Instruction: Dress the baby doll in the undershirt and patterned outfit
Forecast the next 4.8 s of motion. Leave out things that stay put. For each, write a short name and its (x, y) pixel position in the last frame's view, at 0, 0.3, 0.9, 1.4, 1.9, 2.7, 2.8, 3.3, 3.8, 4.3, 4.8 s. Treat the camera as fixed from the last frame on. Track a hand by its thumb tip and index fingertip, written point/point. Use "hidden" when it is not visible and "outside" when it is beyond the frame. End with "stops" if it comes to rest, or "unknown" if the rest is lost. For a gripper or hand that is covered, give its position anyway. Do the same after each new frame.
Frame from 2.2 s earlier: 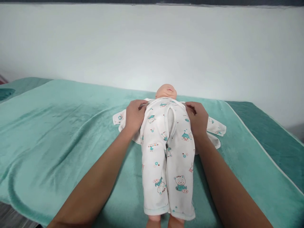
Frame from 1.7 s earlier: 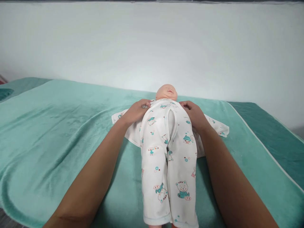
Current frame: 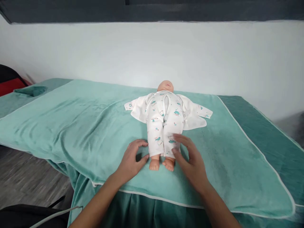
white patterned baby shirt: (183, 106) (183, 106) (183, 106) (183, 106) (183, 106) (183, 106) (183, 106) (183, 106) (183, 106) (182, 111) (167, 106)
white patterned baby pants: (164, 125) (165, 125) (164, 128) (164, 124) (164, 127) (163, 132) (163, 132) (163, 129) (161, 135) stops
left hand: (147, 154)/(148, 146) (152, 157)/(154, 154) (139, 160)/(140, 159) (169, 157)/(171, 152) (163, 158)/(169, 161) (143, 127)/(148, 122) (149, 127)/(153, 123) (158, 119)/(159, 115) (145, 130)/(148, 134) (134, 119)/(136, 116) (134, 118)/(133, 119)
right hand: (175, 148)/(173, 139) (167, 151)/(163, 152) (167, 164)/(163, 166) (179, 157)/(176, 159) (182, 166)/(180, 167) (180, 134)/(175, 127) (176, 132)/(170, 126) (171, 129)/(169, 128) (177, 138)/(173, 141) (199, 120)/(202, 122) (167, 123)/(165, 123)

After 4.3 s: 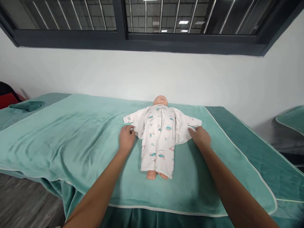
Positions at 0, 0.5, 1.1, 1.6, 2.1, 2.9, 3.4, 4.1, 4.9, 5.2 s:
white patterned baby shirt: (176, 122) (163, 118) (162, 118) (154, 119) (160, 118) (162, 121) (162, 122) (163, 122) stops
left hand: (132, 130)/(135, 127) (133, 130)/(131, 130) (141, 119)/(140, 122) (158, 137)/(160, 135) (156, 123)/(159, 122) (162, 105)/(163, 106) (162, 100)/(162, 101) (164, 103)/(163, 103) (163, 106)/(163, 103) (161, 108)/(163, 106)
right hand: (190, 129)/(193, 130) (164, 133)/(161, 133) (170, 129)/(171, 135) (147, 109)/(150, 106) (164, 103)/(161, 102) (166, 107)/(168, 109) (168, 100)/(166, 102) (164, 104)/(164, 104) (162, 108)/(163, 104) (161, 116)/(164, 110)

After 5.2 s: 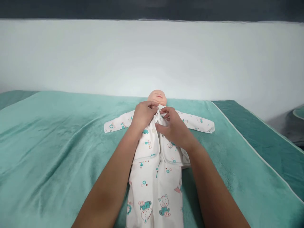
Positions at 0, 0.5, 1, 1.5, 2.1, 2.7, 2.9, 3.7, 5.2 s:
left hand: (157, 109)/(159, 106) (158, 117)/(157, 118) (162, 112)/(158, 115) (161, 116)/(157, 118) (159, 116)/(158, 117) (160, 117)/(160, 116) (159, 117)/(160, 115) (160, 116)/(160, 112) (158, 133)/(155, 135)
right hand: (157, 124)/(161, 113) (163, 121)/(170, 126) (162, 112)/(163, 119) (163, 114)/(163, 120) (164, 112)/(164, 120) (163, 115)/(163, 122) (162, 115)/(163, 121) (157, 121)/(161, 117) (158, 135)/(172, 142)

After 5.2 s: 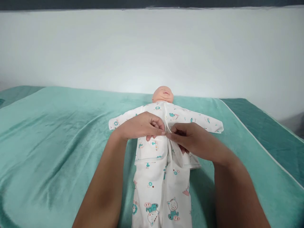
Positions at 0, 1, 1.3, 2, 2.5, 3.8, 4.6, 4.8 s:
left hand: (166, 133)/(162, 135) (171, 130)/(165, 128) (171, 132)/(164, 128) (166, 119)/(167, 124) (163, 106)/(169, 103) (164, 108)/(168, 108) (121, 123)/(116, 114) (114, 125)/(112, 116)
right hand: (166, 135)/(181, 143) (168, 122)/(173, 133) (169, 121)/(172, 131) (188, 112)/(187, 112) (170, 116)/(168, 105) (177, 110)/(172, 105) (213, 127)/(214, 120) (219, 127)/(218, 123)

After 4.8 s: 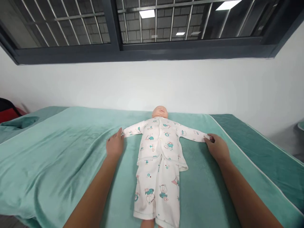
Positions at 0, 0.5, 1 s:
left hand: (122, 135)/(121, 129) (113, 138)/(116, 127) (118, 175)/(120, 159)
right hand: (206, 138)/(206, 135) (205, 137)/(204, 130) (188, 197)/(180, 175)

